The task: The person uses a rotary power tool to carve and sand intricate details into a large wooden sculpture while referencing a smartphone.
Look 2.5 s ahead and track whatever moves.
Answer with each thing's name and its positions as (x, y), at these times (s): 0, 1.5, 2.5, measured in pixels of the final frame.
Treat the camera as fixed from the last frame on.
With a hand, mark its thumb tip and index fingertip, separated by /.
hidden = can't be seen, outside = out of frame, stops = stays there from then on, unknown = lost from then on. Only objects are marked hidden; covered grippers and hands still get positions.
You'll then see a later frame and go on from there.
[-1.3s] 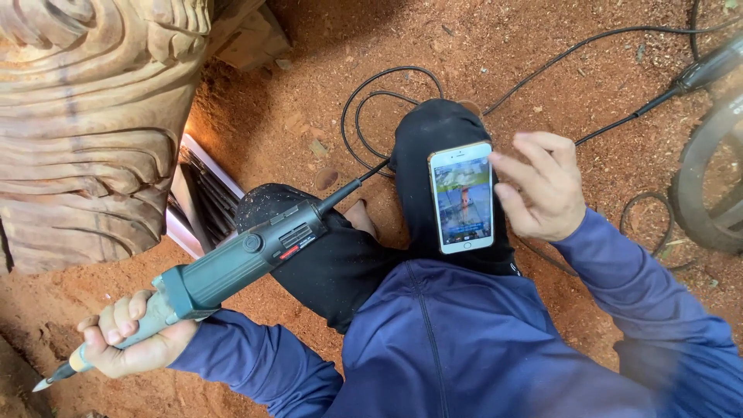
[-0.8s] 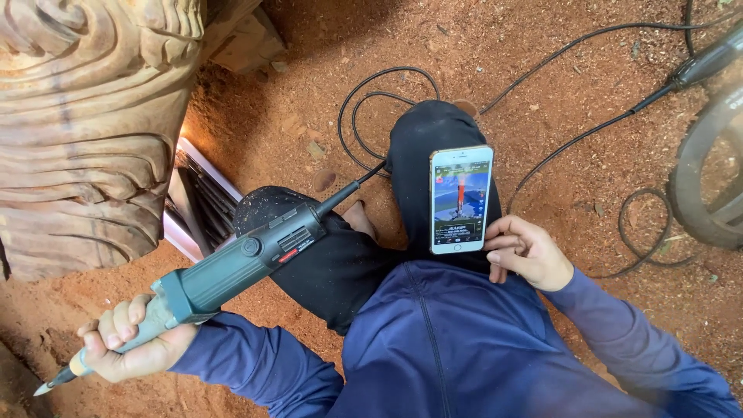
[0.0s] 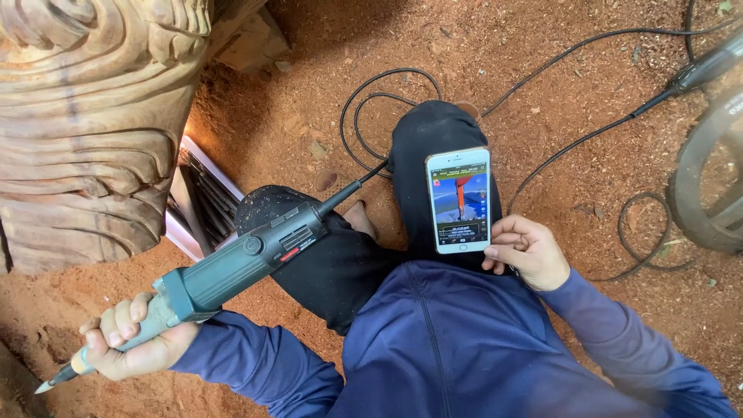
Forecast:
teal and grey rotary grinder: (190, 290) (241, 187) (152, 142)
white smartphone: (460, 200) (446, 297) hidden
left hand: (91, 337)/(96, 337) (127, 142)/(124, 135) (25, 146)/(47, 153)
right hand: (486, 253)/(491, 240) (524, 144)/(508, 83) (320, 150)/(183, 66)

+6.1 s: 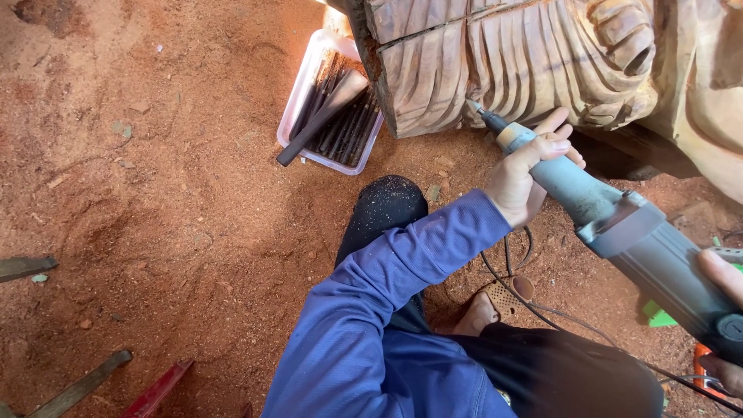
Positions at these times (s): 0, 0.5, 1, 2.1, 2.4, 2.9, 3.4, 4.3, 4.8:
teal and grey rotary grinder: (623, 228) (628, 228) (637, 214) (581, 231) (598, 231) (597, 232) (599, 244) (590, 261) (578, 255)
left hand: (568, 142)/(583, 123) (573, 143)/(574, 120) (583, 144)/(583, 122) (573, 113)/(566, 90) (581, 121)/(576, 100) (571, 118)/(569, 97) (570, 134)/(563, 108) (558, 167)/(568, 166) (548, 168)/(565, 147)

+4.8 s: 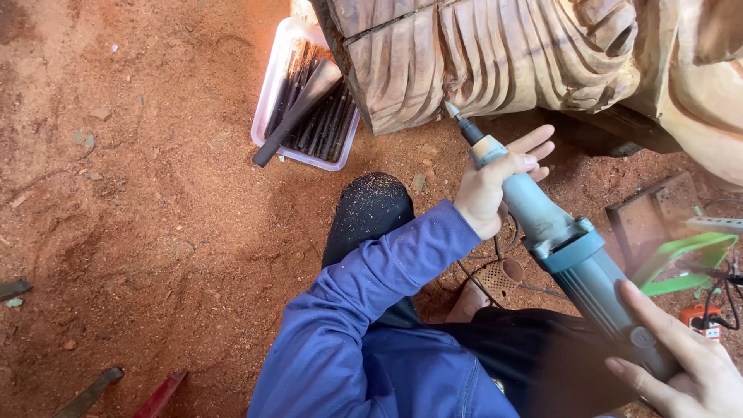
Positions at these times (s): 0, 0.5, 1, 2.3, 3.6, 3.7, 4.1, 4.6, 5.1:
left hand: (532, 160)/(549, 137) (532, 160)/(549, 136) (526, 163)/(546, 143) (534, 155)/(559, 134) (541, 152)/(567, 131) (546, 154)/(574, 135) (528, 154)/(525, 163) (531, 145)/(523, 161) (536, 144)/(530, 158)
right hand: (613, 368)/(627, 285) (612, 369)/(626, 287) (608, 370)/(620, 286) (620, 379)/(639, 293) (616, 376)/(639, 292) (615, 381)/(642, 298) (622, 402)/(644, 308) (629, 394)/(649, 297) (625, 392)/(650, 298)

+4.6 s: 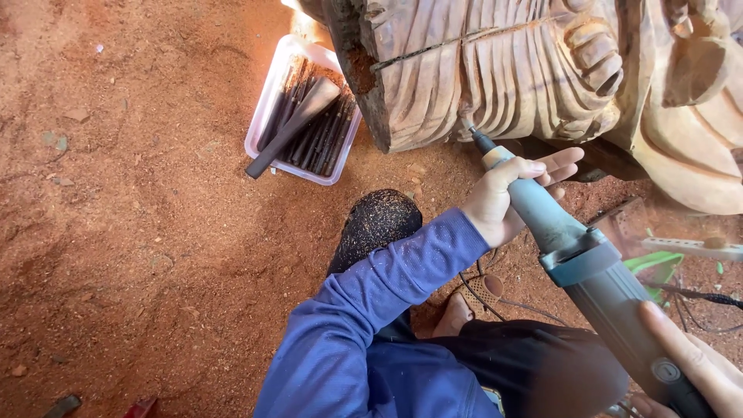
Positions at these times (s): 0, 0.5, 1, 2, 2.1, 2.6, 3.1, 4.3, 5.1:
teal and grey rotary grinder: (582, 260) (584, 261) (586, 261) (560, 287) (543, 280) (531, 264) (527, 271) (524, 273) (536, 273)
left hand: (541, 169)/(534, 183) (545, 169)/(539, 181) (547, 168)/(542, 179) (575, 184)/(588, 155) (552, 175)/(530, 138) (539, 158)/(513, 131) (534, 174)/(509, 135) (526, 180)/(500, 134) (527, 180)/(496, 134)
right hand: (631, 397)/(646, 308) (626, 395)/(645, 308) (621, 396)/(646, 306) outside/(604, 345) (543, 397)/(585, 330) (539, 384)/(575, 314) (531, 388)/(566, 320) (535, 394)/(568, 323) (558, 393)/(578, 318)

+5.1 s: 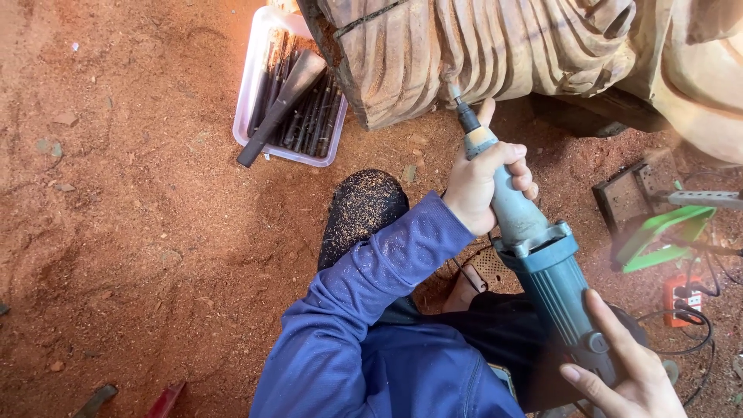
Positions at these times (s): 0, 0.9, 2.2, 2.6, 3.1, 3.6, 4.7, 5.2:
teal and grey rotary grinder: (537, 250) (545, 246) (557, 237) (557, 241) (548, 247) (547, 247) (548, 249) (560, 234)
left hand: (520, 149)/(487, 97) (526, 149)/(490, 100) (525, 145)/(492, 98) (531, 142)/(495, 98) (529, 145)/(493, 98) (521, 148)/(489, 98) (513, 154)/(502, 115) (526, 148)/(502, 107)
right hand: (566, 372)/(588, 292) (578, 359)/(592, 284) (596, 353)/(607, 273) (589, 359)/(609, 281) (571, 365)/(599, 291) (577, 368)/(599, 292) (587, 372)/(602, 294) (608, 340)/(615, 267)

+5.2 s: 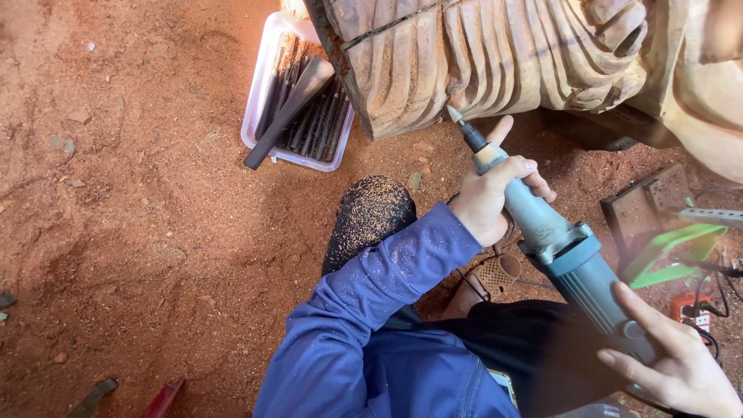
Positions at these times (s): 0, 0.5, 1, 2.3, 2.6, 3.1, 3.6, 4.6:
teal and grey rotary grinder: (563, 251) (570, 241) (570, 234) (572, 249) (570, 250) (578, 251) (583, 254) (571, 255)
left hand: (530, 164)/(508, 120) (539, 157)/(508, 114) (535, 157)/(507, 113) (539, 156)/(505, 116) (527, 164)/(508, 117) (546, 161)/(525, 114) (555, 154)/(538, 103) (538, 159)/(514, 107)
right hand: (609, 360)/(618, 286) (620, 343)/(628, 268) (616, 327)/(623, 256) (608, 367)/(624, 285) (618, 361)/(623, 286) (615, 365)/(629, 288) (611, 377)/(636, 297) (601, 377)/(625, 296)

